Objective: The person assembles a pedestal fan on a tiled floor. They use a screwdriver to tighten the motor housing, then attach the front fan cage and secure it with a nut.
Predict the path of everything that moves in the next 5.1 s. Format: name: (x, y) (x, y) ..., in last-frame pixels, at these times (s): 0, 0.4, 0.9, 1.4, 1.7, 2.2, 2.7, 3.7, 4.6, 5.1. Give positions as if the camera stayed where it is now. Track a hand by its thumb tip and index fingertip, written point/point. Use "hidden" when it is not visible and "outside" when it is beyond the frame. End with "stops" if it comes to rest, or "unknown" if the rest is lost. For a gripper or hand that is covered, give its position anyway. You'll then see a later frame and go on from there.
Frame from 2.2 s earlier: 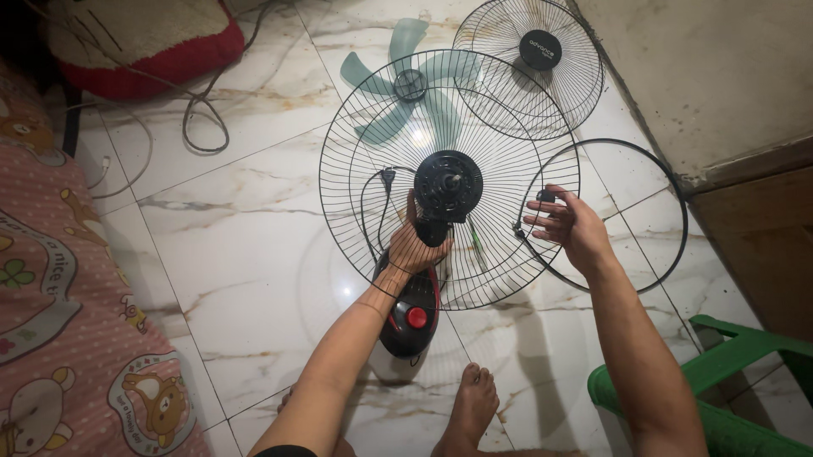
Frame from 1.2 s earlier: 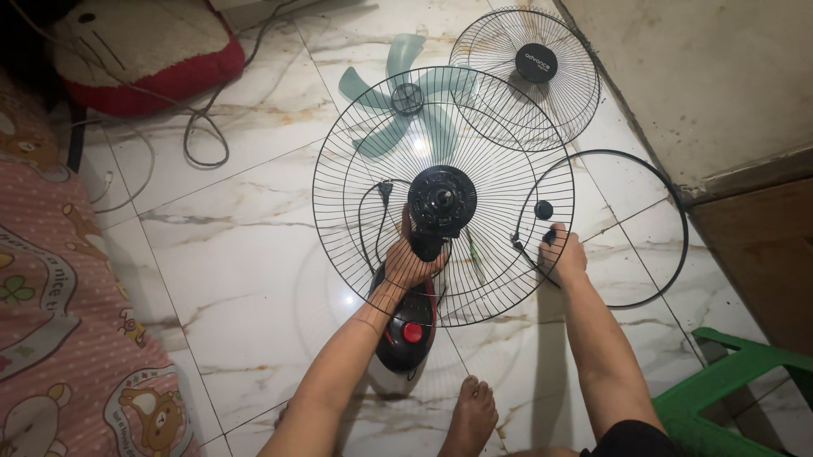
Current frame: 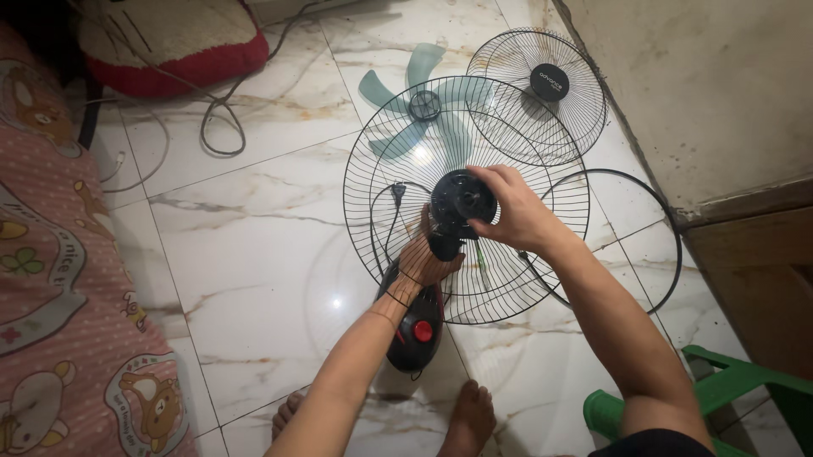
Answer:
left hand: (463, 258)/(460, 214) (464, 254)/(442, 204) (462, 256)/(448, 209) (466, 255)/(439, 202) (464, 251)/(454, 209) (462, 254)/(457, 218) (463, 251)/(452, 208) (462, 251)/(462, 216) (462, 255)/(455, 213) (462, 252)/(437, 202)
right hand: (473, 226)/(469, 168) (472, 224)/(467, 168) (477, 220)/(458, 181) (465, 235)/(467, 169) (481, 235)/(506, 204) (475, 225)/(459, 179) (465, 225)/(465, 179) (467, 223)/(460, 182) (471, 220)/(460, 179) (460, 218)/(471, 180)

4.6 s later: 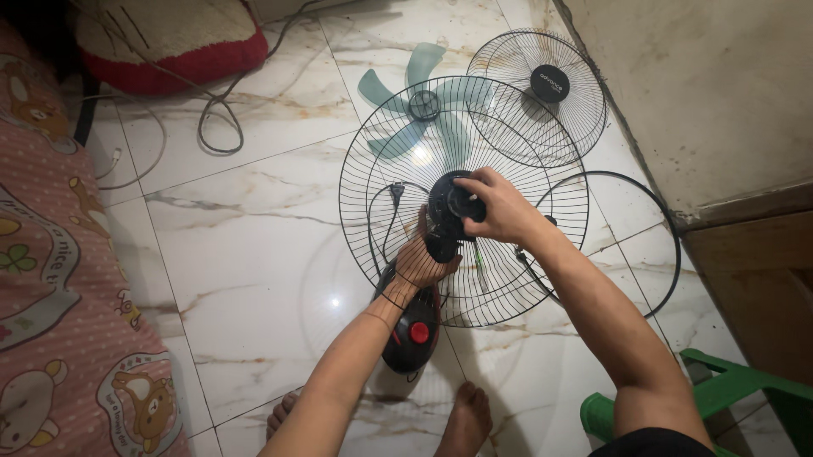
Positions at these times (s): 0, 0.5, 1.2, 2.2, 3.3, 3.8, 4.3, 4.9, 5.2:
left hand: (459, 257)/(452, 215) (460, 254)/(435, 204) (462, 257)/(436, 207) (461, 260)/(443, 212) (464, 259)/(436, 207) (461, 258)/(442, 209) (458, 257)/(450, 212) (461, 258)/(447, 211) (458, 259)/(441, 209)
right hand: (468, 223)/(457, 182) (457, 221)/(469, 182) (471, 241)/(473, 182) (464, 248)/(477, 185) (462, 244)/(467, 181) (464, 228)/(467, 179) (459, 233)/(464, 179) (467, 225)/(460, 181) (450, 218)/(480, 195)

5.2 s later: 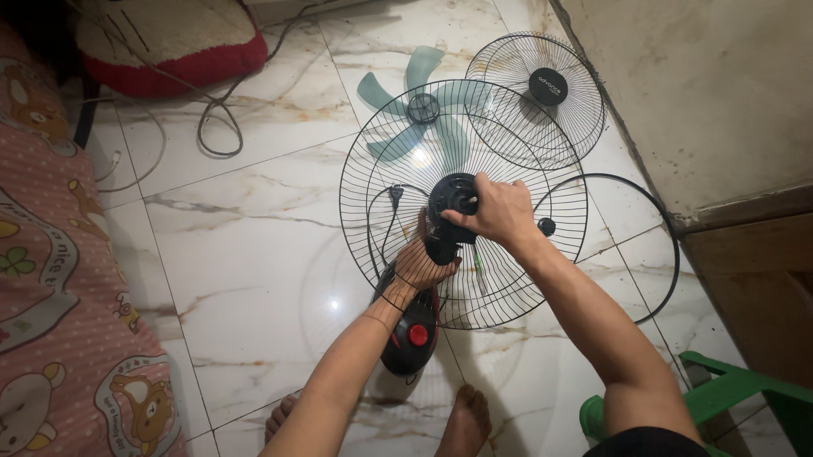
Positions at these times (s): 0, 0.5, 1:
right hand: (448, 220)/(479, 197) (457, 223)/(461, 186) (451, 229)/(451, 184)

